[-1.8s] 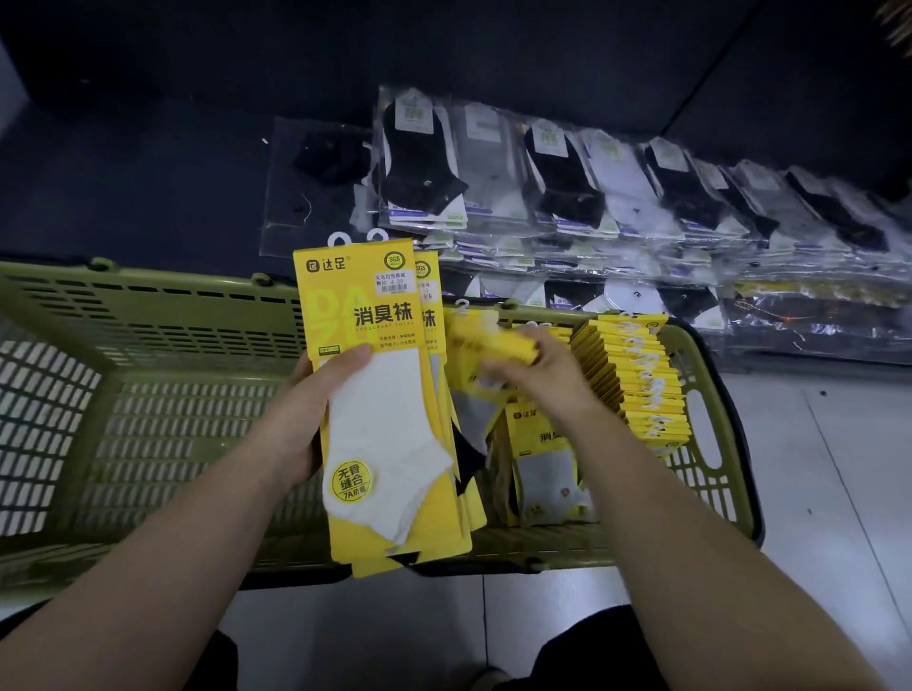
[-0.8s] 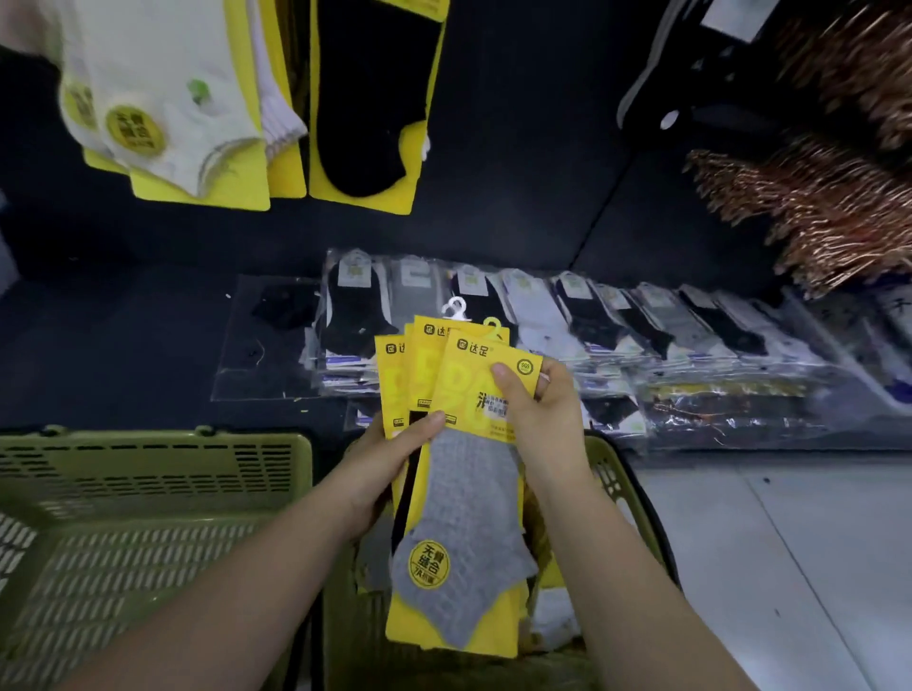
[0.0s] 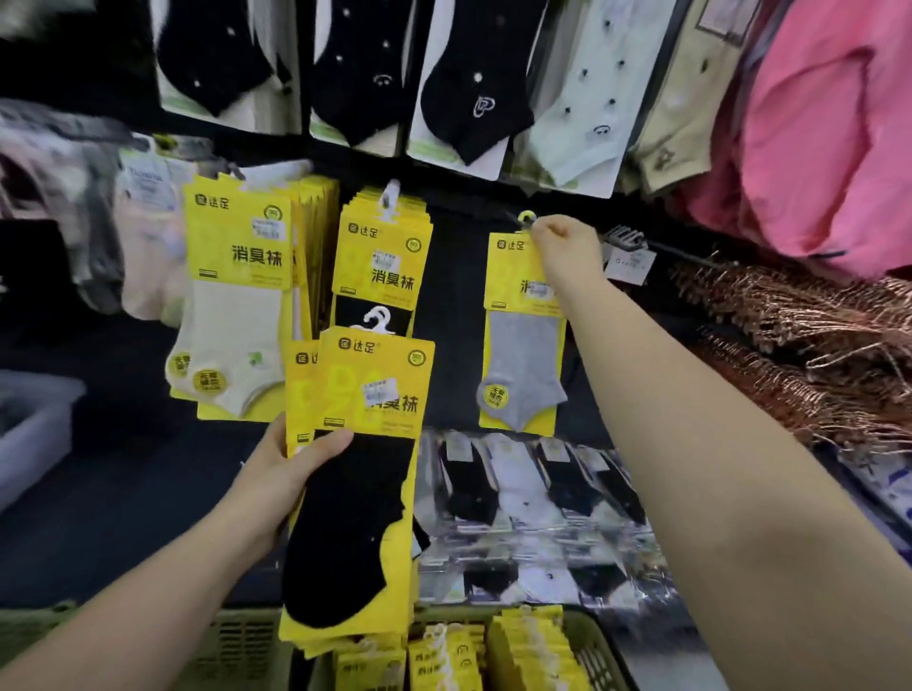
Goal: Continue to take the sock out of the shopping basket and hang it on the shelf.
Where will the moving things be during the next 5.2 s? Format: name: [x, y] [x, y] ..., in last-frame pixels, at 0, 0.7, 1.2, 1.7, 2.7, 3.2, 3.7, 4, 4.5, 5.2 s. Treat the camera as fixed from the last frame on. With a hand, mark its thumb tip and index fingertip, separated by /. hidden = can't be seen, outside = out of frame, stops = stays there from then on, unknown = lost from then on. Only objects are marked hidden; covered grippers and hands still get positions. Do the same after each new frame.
plain grey sock pack: [523, 331] [509, 301] [509, 301] hidden hidden hidden hidden hidden hidden hidden
black no-show sock pack: [356, 477] [421, 474] [519, 343] [490, 282] hidden hidden hidden hidden hidden hidden
grey sock pack with red emblem: hidden [375, 406] [379, 466] [394, 460] [489, 326] [495, 289] [495, 289] hidden hidden hidden
plain white sock pack: hidden hidden hidden hidden [357, 444] [390, 455] [509, 352] [485, 325] [503, 307] [503, 307]
grey sock pack with red emblem: hidden hidden hidden hidden hidden hidden [351, 456] [352, 475] [389, 472] [506, 363]
left hand: [349, 439]/[336, 406] [398, 433]/[378, 401] [373, 409]/[341, 388] [385, 408]/[360, 382] [362, 389]/[345, 360] [388, 399]/[364, 359] [364, 388]/[342, 364] [360, 397]/[339, 374] [390, 399]/[367, 370] [371, 380]/[348, 357]
right hand: [534, 225]/[528, 238] [429, 353]/[443, 328] [550, 242]/[547, 262] [431, 286]/[440, 309] [540, 236]/[551, 232] [416, 348]/[434, 319] [545, 247]/[542, 254] [537, 230]/[526, 232] [396, 365]/[441, 345] [546, 254]/[538, 256]

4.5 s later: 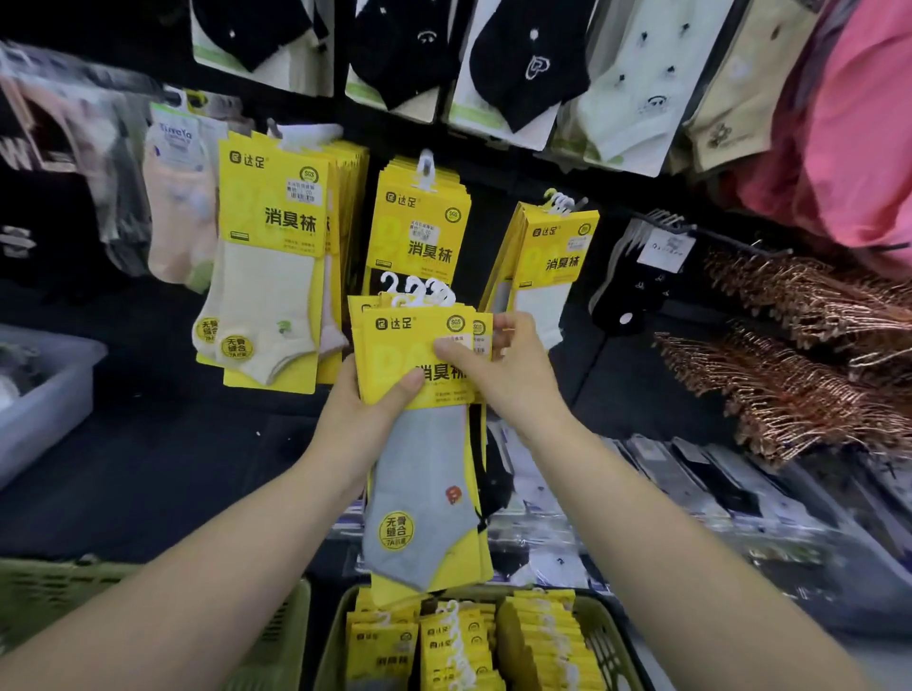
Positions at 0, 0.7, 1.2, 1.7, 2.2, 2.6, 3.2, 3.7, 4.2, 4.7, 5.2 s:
grey sock pack with red emblem: [420, 449] [541, 345] [517, 300] [501, 303] [501, 303] [501, 303] hidden hidden hidden hidden hidden
black sock pack with yellow emblem: hidden [415, 439] [405, 435] [433, 460] [566, 340] [559, 330] [513, 285] [521, 278] [521, 278] hidden hidden
black sock pack with yellow emblem: hidden hidden hidden hidden [414, 436] [401, 427] [417, 439] [443, 435] [547, 334] [522, 300] [541, 264]
black ankle sock pack: hidden hidden hidden hidden hidden hidden hidden hidden [395, 423] [420, 423] [463, 426]
left hand: [426, 375]/[399, 344] [405, 354]/[379, 330] [402, 354]/[375, 324] [428, 367]/[409, 339] [404, 355]/[379, 328] [392, 359]/[369, 334] [412, 368]/[394, 342] [441, 355]/[411, 322] [394, 343]/[373, 317] [417, 337]/[400, 316] [421, 344]/[412, 317]
right hand: [431, 341]/[477, 323] [592, 232]/[584, 233] [577, 227]/[596, 226] [448, 365]/[463, 337] [587, 234]/[602, 233] [608, 228]/[597, 225] [549, 206]/[594, 231] [448, 308]/[468, 294] [589, 233]/[587, 223] [540, 225]/[560, 221] [483, 299]/[482, 283]

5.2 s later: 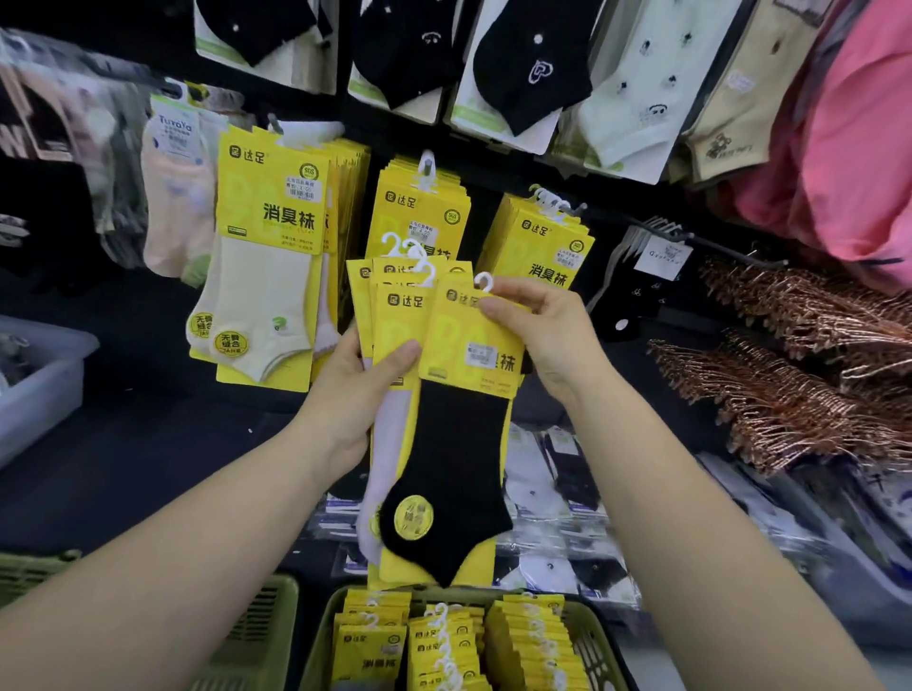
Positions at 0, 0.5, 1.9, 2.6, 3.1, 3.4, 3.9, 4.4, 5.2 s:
black ankle sock pack: [456, 427] [523, 314] hidden hidden hidden hidden hidden hidden hidden
lilac sock pack: [390, 427] [373, 448] [515, 305] [542, 282] [542, 282] hidden hidden hidden hidden
cream sock pack with green emblem: hidden hidden [397, 418] [447, 422] [543, 321] [520, 322] [540, 276] [540, 276] hidden
black ankle sock pack: hidden hidden hidden hidden [392, 413] [399, 417] [429, 423] [552, 327] [485, 310]
lilac sock pack: hidden hidden hidden hidden [351, 334] [365, 338] [384, 342] [393, 404] [491, 355]
left hand: [416, 344]/[408, 317] [386, 364]/[374, 330] [390, 346]/[392, 325] [427, 358]/[425, 340] [386, 355]/[390, 337] [398, 358]/[402, 340] [427, 360]/[421, 348] [388, 342]/[402, 334] [425, 361]/[428, 337]
right hand: [480, 301]/[479, 285] [566, 217]/[560, 209] [567, 233]/[585, 226] [486, 324]/[497, 305] [597, 223]/[590, 225] [555, 221]/[556, 226] [451, 308]/[472, 316] [593, 226]/[583, 232] [552, 263]/[546, 256]

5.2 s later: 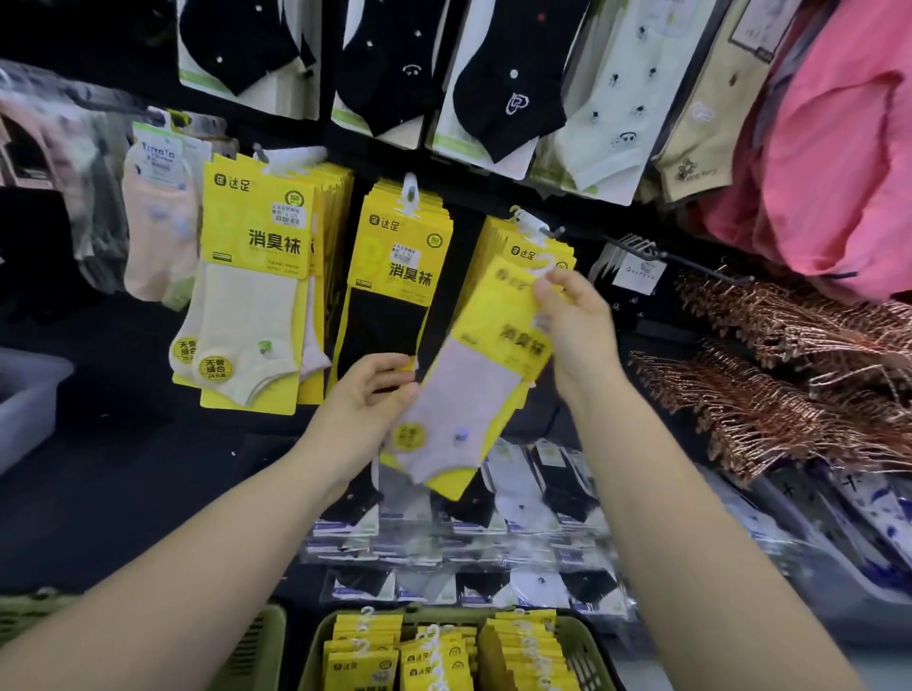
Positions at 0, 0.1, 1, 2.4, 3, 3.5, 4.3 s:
lilac sock pack: [477, 373] [518, 373] [517, 323] stops
grey sock pack with red emblem: hidden hidden outside outside outside [483, 680] [468, 616]
left hand: [412, 382]/[415, 358] [403, 382]/[408, 357] [416, 478]/[431, 463] outside/[301, 649] outside/[325, 662] [337, 666]/[335, 636] [433, 551]/[428, 529]
right hand: [534, 283]/[528, 277] [575, 273]/[562, 272] [479, 484]/[488, 471] outside/[377, 648] outside/[468, 690] [503, 627]/[504, 607] [476, 519]/[480, 503]

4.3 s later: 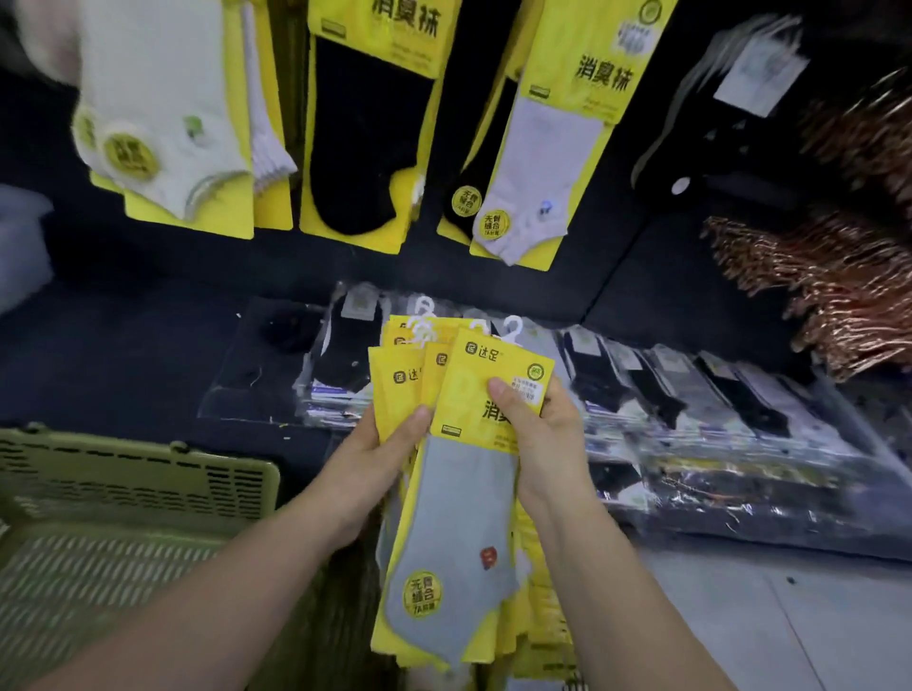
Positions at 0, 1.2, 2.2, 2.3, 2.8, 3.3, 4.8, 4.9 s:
grey sock pack with red emblem: [463, 492] [554, 108] [528, 95] hidden hidden hidden hidden hidden
black no-show sock pack: hidden [452, 336] [573, 149] [554, 144] [607, 48] [607, 48] hidden hidden
white sock pack with butterfly: hidden [352, 224] [471, 310] [469, 312] [533, 295] [601, 144] [537, 100] [537, 100]
white sock pack with butterfly: hidden hidden hidden hidden [440, 256] [443, 283] [605, 146] [593, 160]
left hand: [426, 416]/[426, 394] [403, 235]/[390, 201] [444, 205]/[416, 178] [444, 202]/[420, 178] [479, 174]/[430, 149] [425, 185]/[393, 156] [416, 179]/[396, 150] [426, 182]/[405, 155]
right hand: [485, 385]/[493, 370] outside/[602, 51] outside [627, 16]/[651, 26] [523, 155]/[547, 129] outside [637, 48]/[655, 13] [624, 59]/[640, 32]

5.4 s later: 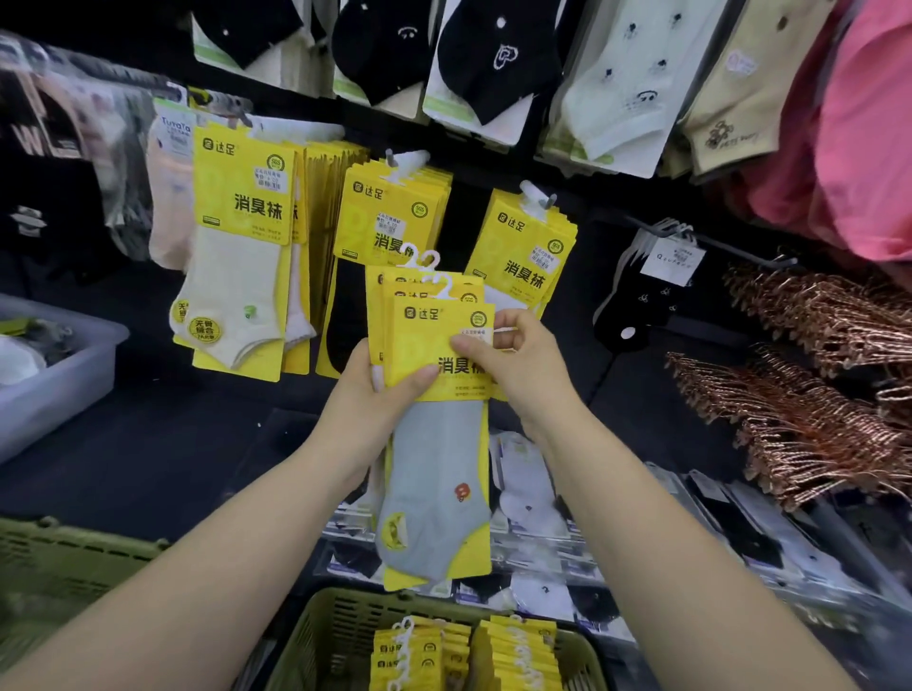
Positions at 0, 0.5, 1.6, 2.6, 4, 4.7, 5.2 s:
grey sock pack with red emblem: [435, 442] [523, 328] [518, 242] [518, 242] [518, 242] hidden hidden
black no-show sock pack: hidden [400, 412] [492, 355] [481, 397] [489, 273] [489, 264] [489, 264]
grey sock pack with red emblem: hidden hidden [396, 409] [402, 424] [391, 421] [502, 361] [525, 356]
pale pink sock packs: hidden hidden hidden [374, 325] [356, 324] [401, 382] [336, 347]
left hand: [434, 364]/[415, 338] [385, 352]/[376, 329] [380, 350]/[383, 334] [413, 367]/[399, 341] [394, 359]/[386, 338] [367, 330]/[374, 306] [287, 322]/[290, 303]
right hand: [450, 336]/[478, 324] [557, 246]/[566, 239] [513, 299]/[521, 266] [494, 273]/[494, 276] [488, 254]/[487, 242] [557, 238]/[552, 232] [604, 268]/[598, 256]

